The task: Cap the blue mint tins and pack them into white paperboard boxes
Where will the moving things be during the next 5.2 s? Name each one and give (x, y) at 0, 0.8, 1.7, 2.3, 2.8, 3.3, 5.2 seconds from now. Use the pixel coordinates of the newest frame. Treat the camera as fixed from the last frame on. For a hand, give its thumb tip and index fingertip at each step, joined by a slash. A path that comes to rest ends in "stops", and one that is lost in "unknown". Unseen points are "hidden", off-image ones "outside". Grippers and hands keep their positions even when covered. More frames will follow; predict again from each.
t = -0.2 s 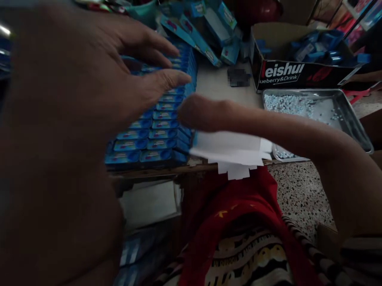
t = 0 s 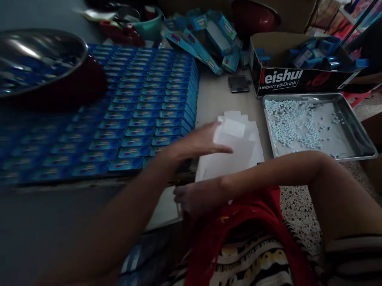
white and blue paperboard box: (226, 160) (236, 174) (234, 167) (233, 167) (230, 156) (229, 144) (227, 142)
right hand: (188, 204)/(199, 209) (246, 149)/(242, 149) (242, 147)/(240, 143) (228, 147)/(230, 147) (216, 140)/(219, 142) (212, 125)/(205, 122) (245, 144)/(242, 147)

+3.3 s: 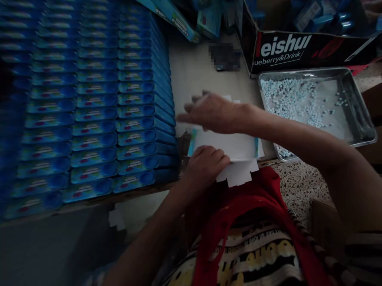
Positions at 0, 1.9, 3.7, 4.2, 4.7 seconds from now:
white and blue paperboard box: (226, 145) (223, 146) hidden outside outside
white and blue paperboard box: (238, 171) (238, 171) (226, 140) (233, 135) (234, 145)
left hand: (224, 157)/(225, 160) (230, 131)/(234, 132) (219, 109)/(212, 95) (212, 89)/(207, 86) unknown
right hand: (199, 120)/(190, 117) (244, 141)/(241, 144) outside (243, 112)/(246, 94) (253, 121)/(254, 108)

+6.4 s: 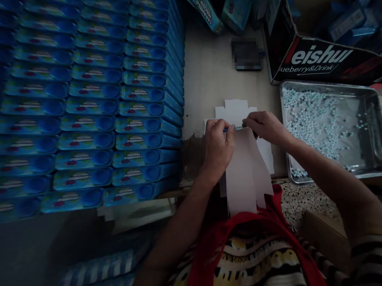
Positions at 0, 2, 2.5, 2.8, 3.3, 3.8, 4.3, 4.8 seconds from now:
white and blue paperboard box: (245, 171) (242, 181) (244, 191) (246, 185) (252, 185) (248, 187) (249, 186) (251, 168)
left hand: (231, 126)/(230, 133) (221, 168)/(221, 141) (224, 170)/(230, 149) (232, 163)/(232, 153) (231, 149)/(225, 142) (232, 154)/(230, 145) (230, 158)/(225, 147) (227, 185)/(232, 182)
right hand: (243, 119)/(245, 129) (253, 152)/(264, 130) (259, 161)/(249, 156) (257, 156)/(249, 153) (255, 155)/(256, 136) (245, 149)/(242, 140) (224, 153)/(232, 150) (213, 138)/(220, 142)

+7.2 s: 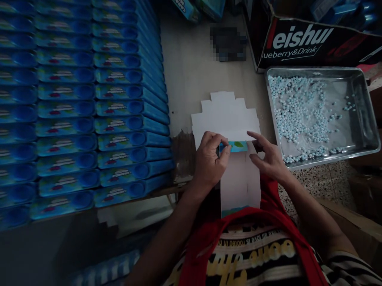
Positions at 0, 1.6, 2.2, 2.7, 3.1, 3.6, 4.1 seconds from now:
white and blue paperboard box: (240, 176) (225, 153) (223, 144) (241, 152) (246, 159) (250, 166) (251, 176)
left hand: (227, 145)/(228, 148) (236, 177)/(236, 168) (225, 152)/(219, 163) (249, 171)/(254, 158) (236, 139)/(235, 125) (242, 153)/(235, 136) (238, 149)/(237, 136)

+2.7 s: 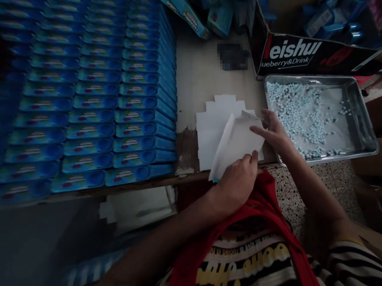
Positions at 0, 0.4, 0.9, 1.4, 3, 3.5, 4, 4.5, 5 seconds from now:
white and blue paperboard box: (238, 147) (242, 154) (245, 160) (246, 169) (247, 173) (248, 172) (239, 167) (222, 143) (222, 142)
left hand: (244, 164)/(250, 153) (233, 134)/(233, 122) (239, 148)/(233, 133) (234, 142)/(234, 131) (230, 147)/(231, 135) (231, 148)/(231, 136) (224, 158)/(225, 143) (223, 163)/(222, 152) (216, 152)/(214, 151)

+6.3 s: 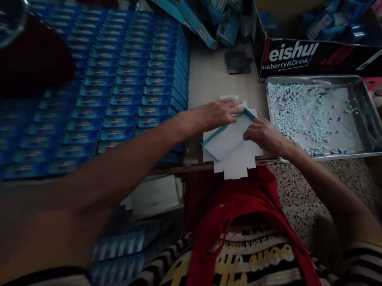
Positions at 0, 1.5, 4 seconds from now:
white and blue paperboard box: (228, 137) (236, 120) outside
left hand: (230, 122)/(234, 127) (216, 137)/(210, 127) (218, 130)/(222, 120)
right hand: (248, 137)/(245, 141) (258, 132)/(245, 131) (244, 121)/(242, 123)

